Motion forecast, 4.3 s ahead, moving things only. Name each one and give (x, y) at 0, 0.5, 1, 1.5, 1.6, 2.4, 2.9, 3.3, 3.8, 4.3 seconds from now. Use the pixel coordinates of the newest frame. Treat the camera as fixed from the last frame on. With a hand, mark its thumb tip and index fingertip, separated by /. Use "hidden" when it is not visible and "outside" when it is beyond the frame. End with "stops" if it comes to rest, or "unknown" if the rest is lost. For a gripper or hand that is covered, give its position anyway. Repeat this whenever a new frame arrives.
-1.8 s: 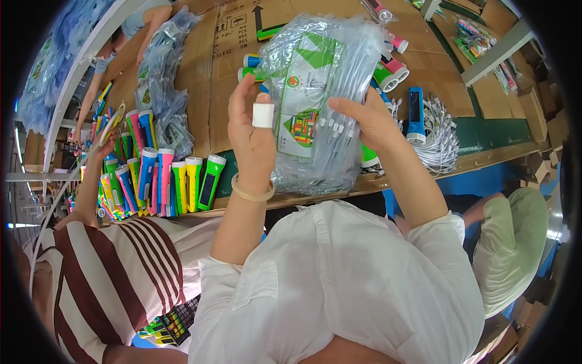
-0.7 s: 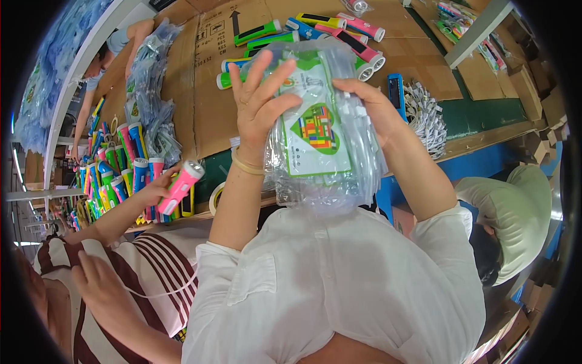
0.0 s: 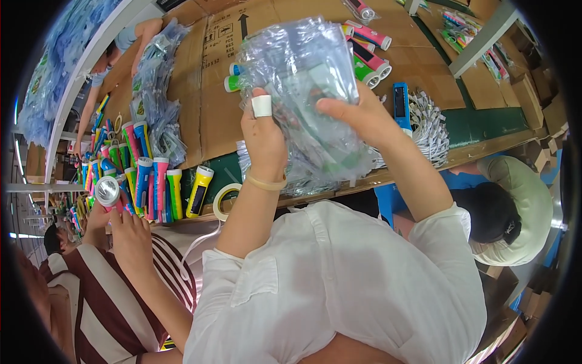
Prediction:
stack of clear printed plastic bags: (307, 102) (277, 118) (284, 143) (292, 156) (292, 162) (289, 169) (297, 160) (301, 164) (346, 152) (342, 150)
blue and yellow solar flashlight: (402, 106) (402, 106) (402, 106) (402, 106) (402, 106) (394, 100) (406, 69) (403, 64) stops
bundle of white USB cables: (420, 136) (420, 136) (420, 136) (420, 136) (420, 136) (420, 136) (420, 136) (410, 130) (429, 126) (434, 127)
green and yellow solar flashlight: (341, 123) (341, 123) (341, 123) (341, 123) (341, 123) (341, 123) (341, 123) (341, 123) (369, 105) (376, 88)
green and yellow solar flashlight: hidden hidden hidden (322, 99) (322, 99) (322, 99) (322, 99) (322, 99) (332, 99) (338, 84)
left hand: (263, 93)/(275, 90) (260, 118)/(271, 107) (250, 203)/(250, 192) (112, 214)/(119, 213) (119, 217)/(116, 211) (210, 229)/(203, 231) (270, 138)/(244, 126) (278, 143)/(238, 129) (331, 136)/(290, 118) (329, 132)/(326, 112)
right hand: (316, 113)/(309, 83) (272, 137)/(283, 105) (278, 145)/(276, 121) (290, 152)/(290, 122) (290, 155)/(292, 127) (389, 114)/(399, 90) (398, 72)/(410, 58) (390, 169)/(385, 130) (419, 144)/(415, 115) (358, 136)/(353, 114)

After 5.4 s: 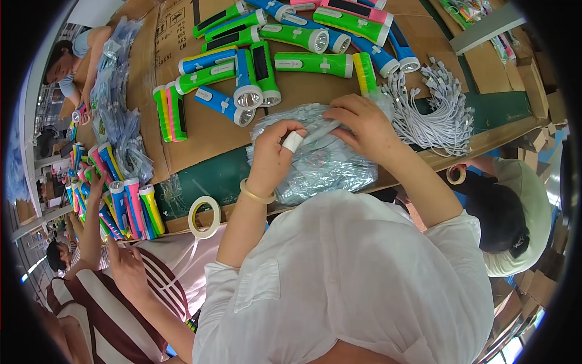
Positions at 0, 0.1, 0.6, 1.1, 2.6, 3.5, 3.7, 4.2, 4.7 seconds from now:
green and yellow solar flashlight: (366, 75) (366, 75) (366, 75) (366, 75) (365, 74) (340, 127) (340, 143) (371, 103) (341, 138)
clear printed zip bag: (323, 141) (323, 140) (321, 135) (312, 141) (334, 137) hidden hidden (327, 159) (329, 163)
left hand: (297, 132)/(297, 124) (301, 138)/(302, 130) (289, 121)/(292, 112) (279, 139)/(279, 129) (306, 159)/(311, 152) (316, 159)/(305, 136) (326, 161)/(308, 138) (314, 165)/(309, 152) (307, 166)/(306, 160)
right hand: (333, 135)/(330, 116) (336, 135)/(331, 118) (335, 109)/(333, 99) (326, 128)/(328, 123) (373, 80)/(382, 64) (369, 130)/(362, 94) (367, 156)/(358, 125) (365, 123)/(360, 91) (354, 156)/(350, 131)

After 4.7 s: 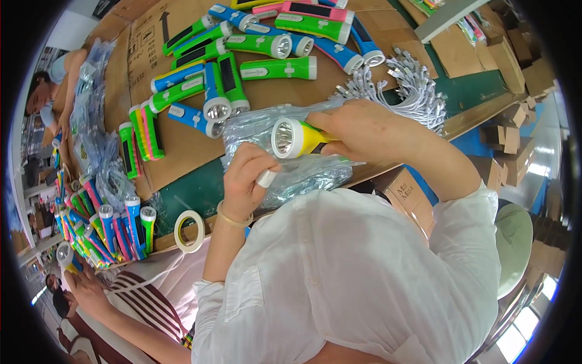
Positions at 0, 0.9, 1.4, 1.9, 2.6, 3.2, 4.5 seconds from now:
green and yellow solar flashlight: (307, 138) (307, 154) (307, 172) (319, 160) (323, 160) (319, 160) (316, 163)
clear printed zip bag: (300, 164) (300, 163) (307, 165) (316, 158) (317, 161) (314, 160) (304, 166)
white USB cable: hidden hidden hidden (402, 118) (384, 106) (395, 135) (326, 153)
left hand: (279, 170)/(277, 164) (282, 184)/(275, 182) (297, 184)/(289, 177) (278, 165)/(274, 159) (273, 172)/(277, 162) (275, 170)/(276, 162) (264, 178)/(262, 174)
right hand: (323, 154)/(317, 131) (326, 163)/(318, 144) (329, 172)/(322, 162) (404, 120)/(403, 117) (397, 103)/(394, 107) (408, 121)/(404, 117) (324, 155)/(326, 150)

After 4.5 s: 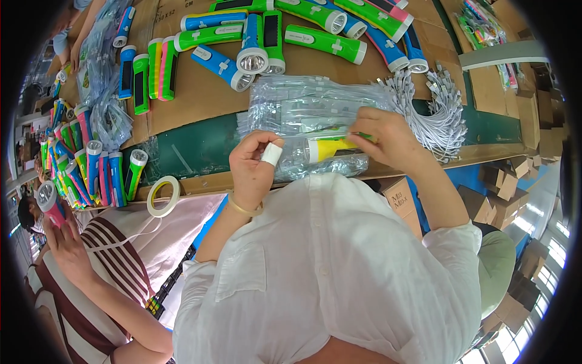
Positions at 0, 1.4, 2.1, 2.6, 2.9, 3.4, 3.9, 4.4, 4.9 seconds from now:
green and yellow solar flashlight: (326, 43) (326, 43) (326, 43) (326, 43) (325, 43) (376, 126) (335, 129) (341, 146) (344, 145)
clear printed zip bag: hidden (338, 130) (322, 139) (329, 140) (333, 140) (333, 146) (337, 148) (340, 142) (344, 142)
left hand: (282, 146)/(280, 141) (314, 122)/(317, 115) (298, 133)/(299, 124) (290, 145)/(298, 132) (319, 159)/(326, 156) (309, 159)/(321, 155) (313, 158)/(314, 153) (308, 143)/(310, 138) (304, 146)/(302, 140)
right hand: (351, 141)/(353, 136) (378, 63)/(373, 50) (327, 133)/(309, 127) (356, 132)/(358, 123) (352, 64)/(351, 40) (410, 125)/(393, 101) (346, 148)/(337, 121) (364, 137)/(359, 123) (462, 117)/(460, 113)

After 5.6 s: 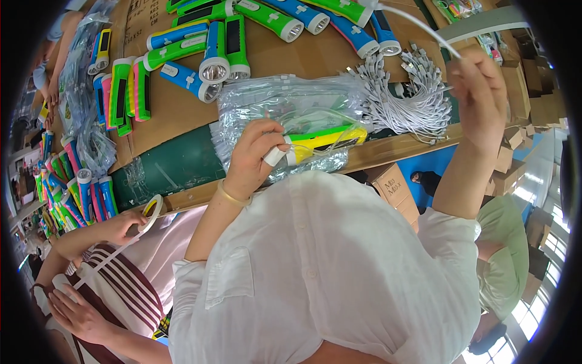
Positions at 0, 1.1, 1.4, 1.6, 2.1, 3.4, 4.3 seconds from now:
green and yellow solar flashlight: (326, 142) (308, 147) (303, 153) (303, 157) (317, 146) hidden hidden
clear printed zip bag: (321, 138) (306, 144) (305, 148) (305, 150) (315, 140) hidden hidden
white USB cable: (446, 45) (305, 139) hidden hidden hidden hidden hidden
left hand: (286, 148)/(282, 141) (265, 150)/(270, 139) (269, 155)/(273, 145) (268, 158)/(272, 149) (278, 132)/(279, 118) (276, 134)/(278, 125) (271, 145)/(271, 140)
right hand: (458, 64)/(446, 65) (310, 141)/(310, 134) (291, 147)/(289, 139) (292, 152)/(292, 142) (345, 133)/(346, 124) (304, 125)/(304, 117) (325, 116)/(322, 111)

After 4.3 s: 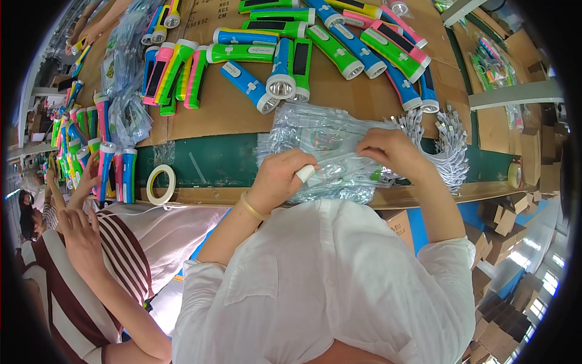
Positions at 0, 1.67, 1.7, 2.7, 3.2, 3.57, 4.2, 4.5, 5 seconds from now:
green and yellow solar flashlight: (392, 55) (355, 174) (353, 177) (348, 177) (349, 177) (350, 177) (349, 177) (344, 176) (336, 184)
clear printed zip bag: (336, 166) (351, 183) (353, 184) (350, 178) (350, 178) (351, 178) (349, 175) (342, 171) (339, 181)
white USB cable: hidden hidden hidden (420, 180) (457, 169) (513, 169) (409, 172) (360, 169) hidden
left hand: (311, 170)/(313, 165) (325, 191)/(328, 186) (328, 192)/(330, 187) (314, 172)/(313, 166) (317, 176)/(317, 169) (318, 176)/(317, 170) (319, 178)/(319, 170) (303, 174)/(301, 165) (307, 180)/(314, 171)
right hand: (363, 156)/(361, 151) (370, 188)/(362, 165) (367, 189)/(359, 167) (421, 181)/(423, 178) (472, 164)/(466, 166) (534, 171)/(521, 164) (414, 169)/(414, 171) (368, 167)/(373, 163) (326, 181)/(326, 167)

